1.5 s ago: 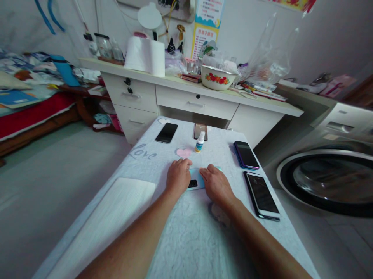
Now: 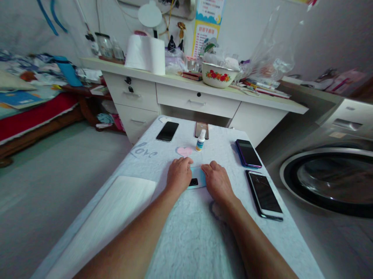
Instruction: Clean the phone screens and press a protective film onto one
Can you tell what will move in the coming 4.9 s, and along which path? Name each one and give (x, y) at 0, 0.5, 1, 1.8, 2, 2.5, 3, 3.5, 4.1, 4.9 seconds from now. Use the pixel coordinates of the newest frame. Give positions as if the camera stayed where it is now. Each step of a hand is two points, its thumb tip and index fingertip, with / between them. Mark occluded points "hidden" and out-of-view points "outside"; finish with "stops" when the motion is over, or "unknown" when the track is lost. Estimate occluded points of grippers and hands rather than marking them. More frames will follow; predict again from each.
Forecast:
right hand: (205, 169)/(202, 171) (203, 169)/(200, 170) (214, 167)/(209, 168) (207, 168)/(204, 170) (207, 168)/(203, 169) (213, 168)/(208, 169) (214, 168)/(210, 168) (214, 168)/(211, 170) (214, 169)/(210, 170) (209, 168)/(207, 171)

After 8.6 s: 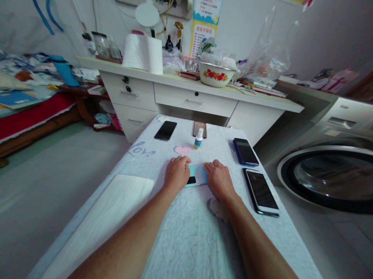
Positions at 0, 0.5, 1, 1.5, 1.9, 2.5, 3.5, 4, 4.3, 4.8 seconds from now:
right hand: (206, 166)/(204, 169) (210, 167)/(207, 169) (203, 167)/(200, 170) (209, 165)/(206, 167) (215, 163)/(212, 166) (218, 163)/(215, 165) (202, 165)/(200, 168) (196, 167)/(194, 168) (200, 166)/(197, 168) (206, 164)/(203, 166)

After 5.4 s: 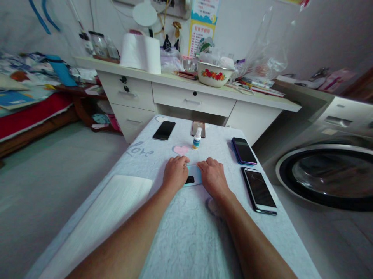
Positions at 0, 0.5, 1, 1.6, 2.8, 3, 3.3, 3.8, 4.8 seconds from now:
right hand: (200, 165)/(198, 168) (211, 163)/(208, 166) (204, 165)/(202, 169) (193, 172)/(191, 174) (210, 164)/(207, 165) (209, 163)/(208, 163) (210, 164)/(209, 165) (206, 167)/(203, 169) (205, 166)/(204, 168)

